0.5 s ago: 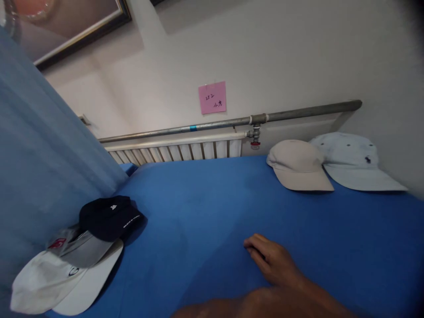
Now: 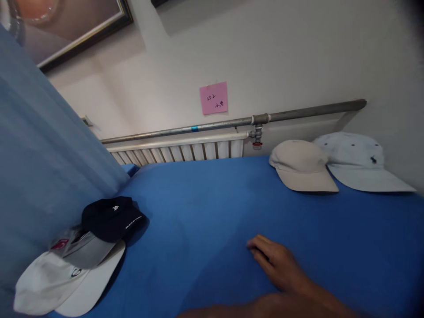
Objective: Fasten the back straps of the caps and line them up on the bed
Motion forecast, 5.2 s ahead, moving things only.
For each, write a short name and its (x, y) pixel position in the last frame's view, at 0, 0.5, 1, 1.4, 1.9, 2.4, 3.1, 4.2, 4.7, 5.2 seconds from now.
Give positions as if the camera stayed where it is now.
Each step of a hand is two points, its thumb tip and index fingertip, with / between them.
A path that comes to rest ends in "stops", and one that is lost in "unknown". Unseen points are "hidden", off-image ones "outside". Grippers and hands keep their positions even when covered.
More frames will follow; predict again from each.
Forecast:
navy baseball cap: (113, 218) (113, 218) (99, 221) (151, 178) (275, 219) (258, 221) (259, 241) (266, 245) (267, 255) (263, 256)

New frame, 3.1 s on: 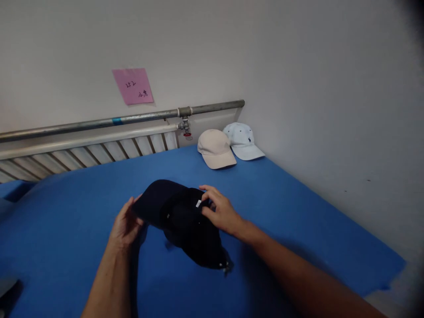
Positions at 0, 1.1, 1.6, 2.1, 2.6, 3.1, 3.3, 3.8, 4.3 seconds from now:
navy baseball cap: (182, 219) (179, 222) (178, 230) stops
left hand: (141, 202)/(146, 200) (174, 236)/(175, 230) (166, 222)/(167, 224) (168, 227)/(172, 225) (177, 228)/(180, 231) (171, 224)/(172, 223) (175, 223)/(175, 222) (178, 227)/(179, 227) (177, 227)/(180, 225)
right hand: (203, 212)/(198, 209) (208, 203)/(208, 203) (198, 217)/(197, 213) (197, 221)/(194, 215) (194, 226)/(189, 209) (188, 224)/(187, 226) (187, 227)/(188, 232) (188, 232)/(189, 237) (189, 231)/(190, 235)

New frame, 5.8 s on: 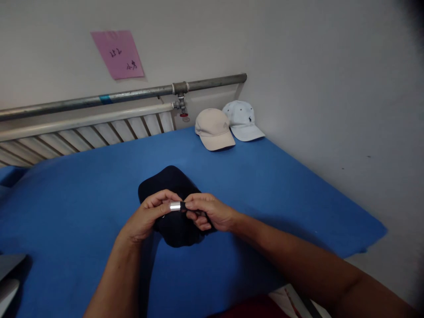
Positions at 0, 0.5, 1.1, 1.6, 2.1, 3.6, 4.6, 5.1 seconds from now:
left hand: (178, 202)/(179, 201) (179, 203)/(180, 202) (178, 202)/(180, 200) (178, 201)/(180, 199) (180, 199)/(180, 196) (182, 208)/(183, 202) (178, 216)/(179, 209) (180, 215)/(175, 225)
right hand: (185, 206)/(187, 209) (185, 208)/(187, 209) (185, 206)/(187, 208) (185, 206)/(187, 209) (187, 202)/(188, 205) (191, 207)/(189, 201) (194, 207)/(191, 205) (185, 224)/(184, 220)

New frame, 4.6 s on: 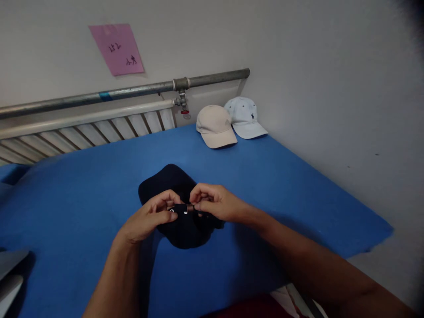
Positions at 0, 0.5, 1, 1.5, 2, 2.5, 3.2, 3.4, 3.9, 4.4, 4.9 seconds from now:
left hand: (179, 214)/(180, 207) (181, 214)/(175, 224) (171, 222)/(167, 229) (169, 220)/(162, 228) (169, 223)/(161, 229) (171, 220)/(164, 227) (176, 231)/(179, 231) (178, 223)/(184, 218) (178, 206)/(180, 198) (182, 210)/(183, 199) (184, 211)/(183, 200)
right hand: (195, 205)/(192, 203) (186, 223)/(185, 218) (192, 221)/(188, 219) (192, 223)/(185, 215) (184, 224)/(181, 210) (184, 218)/(185, 217) (185, 223)/(187, 221) (185, 221)/(184, 217) (187, 208)/(190, 211) (189, 213)/(195, 217) (189, 215)/(196, 221)

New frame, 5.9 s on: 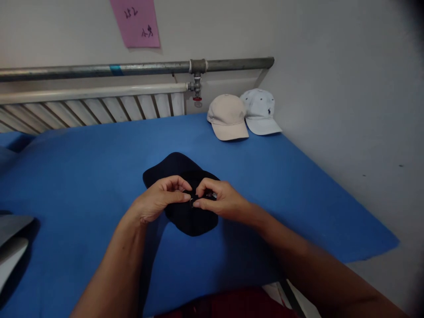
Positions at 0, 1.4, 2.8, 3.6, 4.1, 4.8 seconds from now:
left hand: (192, 197)/(190, 189) (181, 197)/(183, 197) (190, 206)/(196, 198) (188, 207)/(195, 201) (179, 205)/(184, 202) (187, 210)/(191, 209)
right hand: (194, 203)/(200, 199) (199, 207)/(196, 207) (199, 204)/(200, 207) (198, 209)/(198, 205) (213, 199)/(205, 199) (205, 201)/(204, 198)

